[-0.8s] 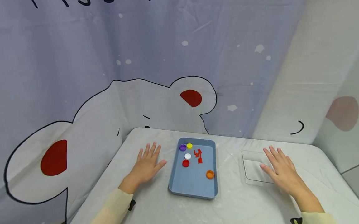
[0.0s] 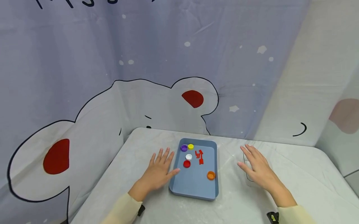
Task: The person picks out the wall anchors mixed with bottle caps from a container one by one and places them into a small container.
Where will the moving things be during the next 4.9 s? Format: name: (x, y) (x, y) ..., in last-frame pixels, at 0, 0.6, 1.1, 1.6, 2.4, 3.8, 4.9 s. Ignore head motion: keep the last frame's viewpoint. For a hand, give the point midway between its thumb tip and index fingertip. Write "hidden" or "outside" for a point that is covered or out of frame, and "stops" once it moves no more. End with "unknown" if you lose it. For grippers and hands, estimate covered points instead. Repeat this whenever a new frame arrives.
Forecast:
right hand: (236, 154) (219, 152) (210, 151) (204, 153) (201, 159) stops

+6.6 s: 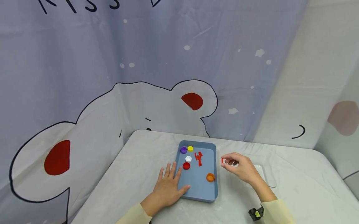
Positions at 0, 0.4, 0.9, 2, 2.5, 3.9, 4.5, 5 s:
red wall anchor: (222, 161) (233, 163) (249, 164) (258, 186) stops
right hand: (219, 162) (230, 164) (245, 164) (238, 159) (219, 159) (200, 160) (198, 163) (198, 164)

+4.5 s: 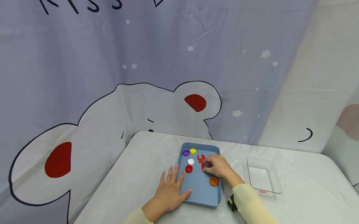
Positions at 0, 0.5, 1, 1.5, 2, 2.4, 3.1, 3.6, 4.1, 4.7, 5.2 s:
red wall anchor: (203, 166) (203, 166) (204, 166) (204, 166) (207, 160) (215, 159) (235, 164) (247, 164) (258, 166) (261, 170) (255, 179)
right hand: (201, 166) (201, 167) (201, 167) (201, 167) (204, 161) (212, 161) (231, 164) (244, 165) (254, 166) (260, 165) (250, 162)

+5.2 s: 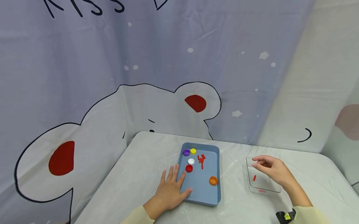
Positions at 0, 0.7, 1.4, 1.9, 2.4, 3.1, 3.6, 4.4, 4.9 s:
right hand: (250, 161) (228, 159) (215, 161) (207, 162) (201, 164) stops

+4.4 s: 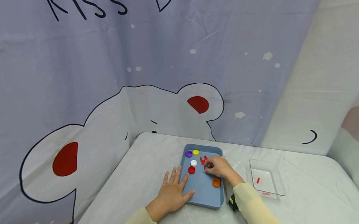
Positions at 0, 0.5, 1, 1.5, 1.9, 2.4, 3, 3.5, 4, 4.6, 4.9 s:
red wall anchor: (205, 168) (205, 168) (210, 161) (221, 162) (232, 164) (244, 166) (264, 168) (272, 169) (271, 187) stops
right hand: (203, 168) (203, 168) (207, 163) (219, 163) (229, 165) (241, 166) (260, 168) (268, 170) (261, 167) (239, 162) (233, 161)

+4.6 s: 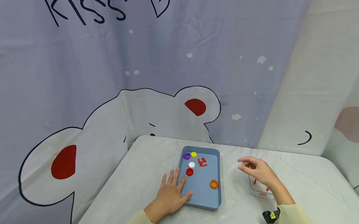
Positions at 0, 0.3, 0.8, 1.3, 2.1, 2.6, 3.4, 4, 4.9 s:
red wall anchor: (204, 160) (204, 160) (204, 160) (204, 160) (204, 160) (204, 159) (204, 159) (209, 154) (225, 160)
right hand: (236, 163) (230, 162) (221, 160) (209, 156) (203, 159) (201, 159) (202, 159) (207, 155) (222, 161)

